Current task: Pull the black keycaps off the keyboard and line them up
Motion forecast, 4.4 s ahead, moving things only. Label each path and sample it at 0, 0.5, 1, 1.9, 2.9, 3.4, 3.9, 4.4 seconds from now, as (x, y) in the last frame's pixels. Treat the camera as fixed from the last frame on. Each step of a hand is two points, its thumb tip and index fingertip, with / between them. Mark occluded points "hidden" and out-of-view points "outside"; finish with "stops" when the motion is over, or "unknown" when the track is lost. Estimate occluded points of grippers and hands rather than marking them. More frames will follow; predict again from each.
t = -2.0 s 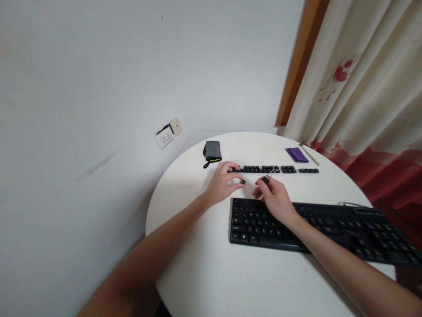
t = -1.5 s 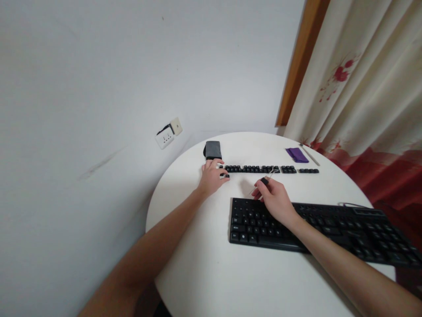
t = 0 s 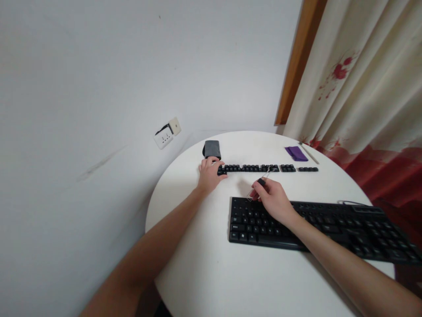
wire keycap puller with black handle: (261, 182) (262, 182) (261, 182) (259, 184) (260, 184) (260, 183) (254, 192) (255, 199)
left hand: (226, 176)/(224, 165) (222, 177)/(220, 164) (218, 176)/(212, 168) (223, 176)/(212, 167) (225, 180)/(225, 171) (225, 179)/(225, 171) (244, 203)/(243, 202) (252, 221)/(250, 212)
right hand: (254, 182)/(254, 190) (254, 182)/(254, 190) (254, 183)/(254, 191) (252, 185)/(252, 193) (252, 184)/(252, 192) (252, 184)/(252, 192) (249, 195)/(249, 201) (249, 204)/(248, 209)

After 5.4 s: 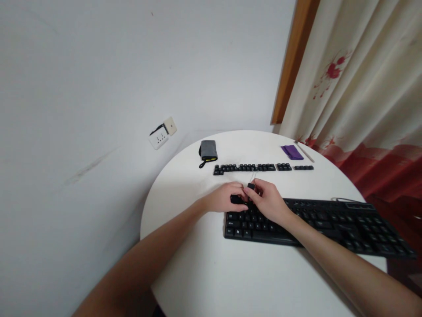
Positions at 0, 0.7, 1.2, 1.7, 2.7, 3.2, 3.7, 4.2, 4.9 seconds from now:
wire keycap puller with black handle: (251, 187) (261, 178) (261, 179) (262, 178) (259, 181) stops
black keycap: (249, 205) (254, 194) (229, 177) (227, 177) (225, 173) stops
left hand: (247, 209)/(246, 204) (253, 198)/(254, 193) (229, 178)/(231, 175) (227, 180)/(228, 173) (225, 176)/(223, 163) (225, 175)/(222, 163) (225, 175)/(222, 163) (229, 174)/(231, 169) (223, 175)/(224, 167)
right hand: (246, 188)/(251, 195) (254, 180)/(255, 182) (255, 179)/(256, 187) (256, 178)/(256, 186) (252, 181)/(254, 190) stops

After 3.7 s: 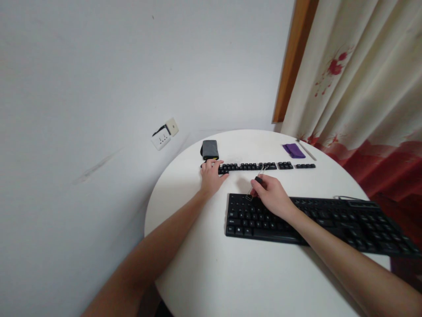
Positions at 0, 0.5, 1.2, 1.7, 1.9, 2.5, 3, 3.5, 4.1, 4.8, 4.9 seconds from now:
wire keycap puller with black handle: (259, 180) (260, 179) (258, 180) (258, 181) (257, 186) (255, 194) (255, 188) (261, 176) (260, 177) (266, 173) (267, 171)
black keycap: hidden hidden hidden hidden hidden hidden (254, 207) (249, 188) (253, 192) (233, 174) (233, 173)
left hand: (226, 174)/(223, 162) (230, 174)/(232, 169) (225, 175)/(225, 166) (225, 174)/(225, 166) (234, 178)/(237, 174) (243, 204)/(248, 207) (254, 215)/(251, 207) (251, 192)/(250, 185) (254, 195)/(255, 192) (234, 174)/(236, 172) (234, 176)/(235, 174)
right hand: (252, 181)/(253, 190) (253, 181)/(256, 189) (251, 183)/(255, 191) (251, 183)/(255, 191) (250, 189)/(257, 197) (251, 199)/(255, 205) (249, 193)/(255, 201) (254, 177)/(255, 183) (253, 179)/(256, 187) (259, 173)/(259, 181) (259, 173)/(260, 181)

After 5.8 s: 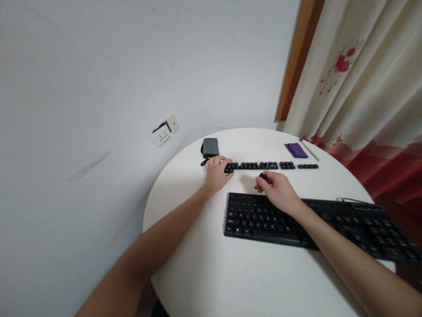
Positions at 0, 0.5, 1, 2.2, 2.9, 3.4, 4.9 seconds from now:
wire keycap puller with black handle: (263, 176) (264, 175) (266, 176) (263, 191) (266, 172) (267, 172) (273, 167)
black keycap: hidden hidden hidden (262, 209) (255, 185) (256, 185) (241, 175)
left hand: (231, 173)/(231, 162) (231, 173)/(232, 161) (231, 171)/(232, 161) (260, 216)/(259, 210) (256, 190)/(256, 180) (255, 187)/(257, 183) (241, 178)/(241, 175)
right hand: (256, 178)/(257, 186) (257, 177)/(258, 185) (259, 177)/(260, 185) (256, 199)/(261, 207) (259, 173)/(259, 179) (260, 172)/(258, 178) (265, 167)/(263, 174)

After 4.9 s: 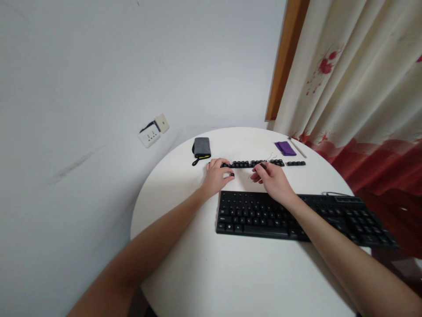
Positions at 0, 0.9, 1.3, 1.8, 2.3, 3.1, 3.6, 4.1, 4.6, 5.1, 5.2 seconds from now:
wire keycap puller with black handle: (262, 166) (263, 166) (263, 166) (262, 166) (263, 166) (264, 179) (258, 198) (259, 187) (257, 173) (259, 168) (258, 168)
black keycap: hidden hidden hidden hidden hidden hidden hidden (258, 205) (251, 190) (251, 185) (251, 185)
left hand: (233, 177)/(232, 174) (228, 172)/(228, 168) (227, 172)/(227, 164) (227, 172)/(227, 163) (224, 172)/(226, 161) (249, 195)/(253, 195) (256, 212)/(251, 207) (257, 212)/(256, 206) (252, 194)/(254, 191) (250, 188)/(253, 182) (249, 187)/(252, 183)
right hand: (255, 165)/(254, 173) (255, 165)/(253, 173) (255, 166)/(253, 174) (254, 166)/(253, 173) (255, 166)/(253, 174) (258, 184)/(259, 186) (258, 208)/(258, 211) (252, 192)/(259, 199) (251, 177)/(255, 185) (253, 168)/(255, 175) (253, 169)/(255, 175)

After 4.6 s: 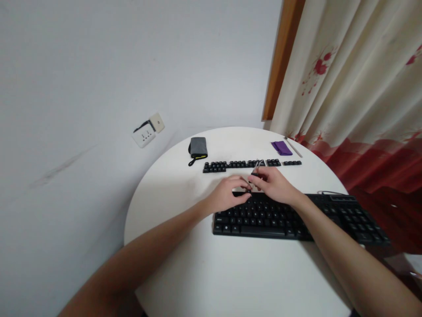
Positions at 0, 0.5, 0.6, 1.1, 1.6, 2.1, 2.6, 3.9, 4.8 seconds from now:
wire keycap puller with black handle: (255, 173) (256, 168) (255, 168) (257, 167) (261, 164) (263, 164) (264, 163) (262, 164) (265, 184)
black keycap: (249, 190) (248, 185) (248, 185) (249, 189) (231, 173) (232, 170) (229, 173) (228, 169) (228, 169)
left hand: (250, 194)/(252, 191) (247, 188)/(250, 182) (246, 187)/(250, 183) (248, 191)/(249, 187) (232, 175)/(232, 172) (233, 173)/(233, 171) (232, 176)/(232, 167) (227, 172)/(229, 160) (249, 199)/(251, 201)
right hand: (249, 177)/(252, 185) (250, 168)/(253, 175) (250, 169)/(253, 176) (250, 168)/(254, 177) (257, 162)/(258, 173) (257, 161)/(258, 171) (259, 160)/(261, 171) (256, 161)/(259, 173) (260, 188)/(269, 199)

